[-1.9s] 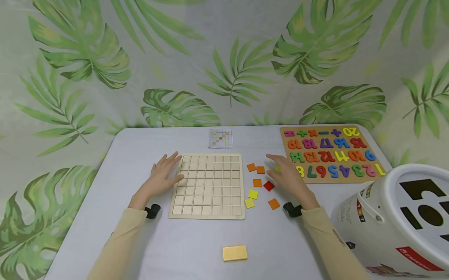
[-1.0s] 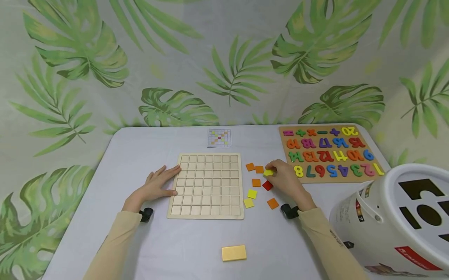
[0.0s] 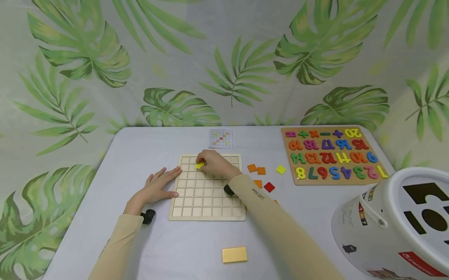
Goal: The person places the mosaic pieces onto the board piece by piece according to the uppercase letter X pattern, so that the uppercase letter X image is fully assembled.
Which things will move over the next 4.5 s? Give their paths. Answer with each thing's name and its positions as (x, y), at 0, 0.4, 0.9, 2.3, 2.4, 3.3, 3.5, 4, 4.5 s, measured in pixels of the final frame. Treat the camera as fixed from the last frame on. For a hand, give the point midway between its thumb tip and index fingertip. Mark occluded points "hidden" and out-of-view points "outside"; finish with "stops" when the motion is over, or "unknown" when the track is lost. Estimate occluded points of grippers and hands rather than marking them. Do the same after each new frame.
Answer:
orange square tile: (252, 168) (252, 168) (252, 168) (248, 166) (242, 165) (226, 166) stops
right hand: (202, 166) (197, 166) (197, 165) (248, 166) (243, 166) (228, 167) (232, 164) (249, 182) (256, 195)

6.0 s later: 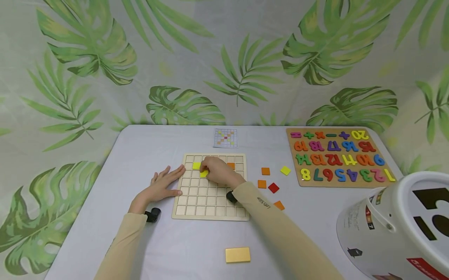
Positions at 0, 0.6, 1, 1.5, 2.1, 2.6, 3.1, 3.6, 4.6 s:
orange square tile: (265, 171) (265, 171) (265, 171) (265, 172) (231, 171) (222, 174) stops
red square tile: (274, 187) (274, 187) (274, 187) (274, 187) (274, 187) (274, 187) hidden hidden (257, 181)
right hand: (208, 173) (230, 166) (264, 167) (267, 171) (233, 172) (225, 175) (234, 169) (267, 182) (258, 183)

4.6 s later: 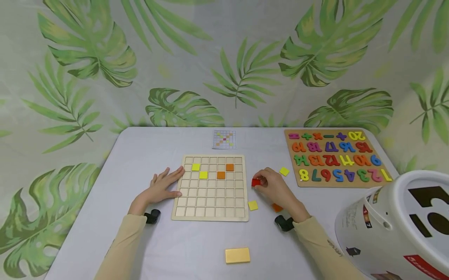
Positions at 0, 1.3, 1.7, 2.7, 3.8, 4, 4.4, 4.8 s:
red square tile: (256, 182) (212, 183) stops
yellow square tile: (284, 171) (284, 171) (280, 170) (273, 168) (270, 170) stops
orange square tile: (261, 184) (261, 184) (261, 184) (261, 184) (255, 182) (235, 181) (208, 188) (202, 192)
right hand: (256, 183) (224, 177) (270, 165) (277, 170) (257, 182) (237, 181) (212, 188) (205, 192)

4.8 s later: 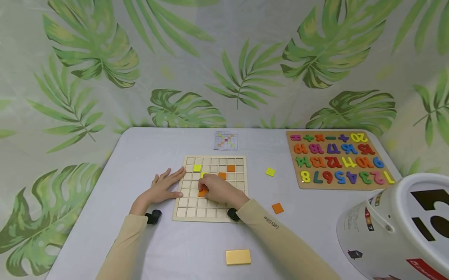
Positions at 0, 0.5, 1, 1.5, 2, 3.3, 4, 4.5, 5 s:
yellow square tile: (270, 172) (270, 172) (270, 171) (263, 172) (226, 190) (222, 193) stops
orange square tile: (278, 208) (278, 208) (278, 208) (278, 208) hidden (277, 206) (256, 200) (210, 198) (192, 202)
right hand: (207, 193) (242, 175) (271, 172) (265, 173) (228, 191) (272, 204) (257, 201) (212, 198) (196, 201)

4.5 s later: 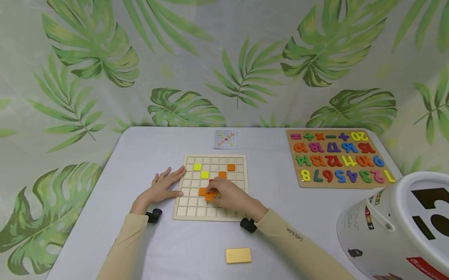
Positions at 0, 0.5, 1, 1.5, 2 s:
orange square tile: (210, 197) (192, 201) stops
right hand: (212, 197) (196, 200) (201, 196) (245, 194) (257, 206)

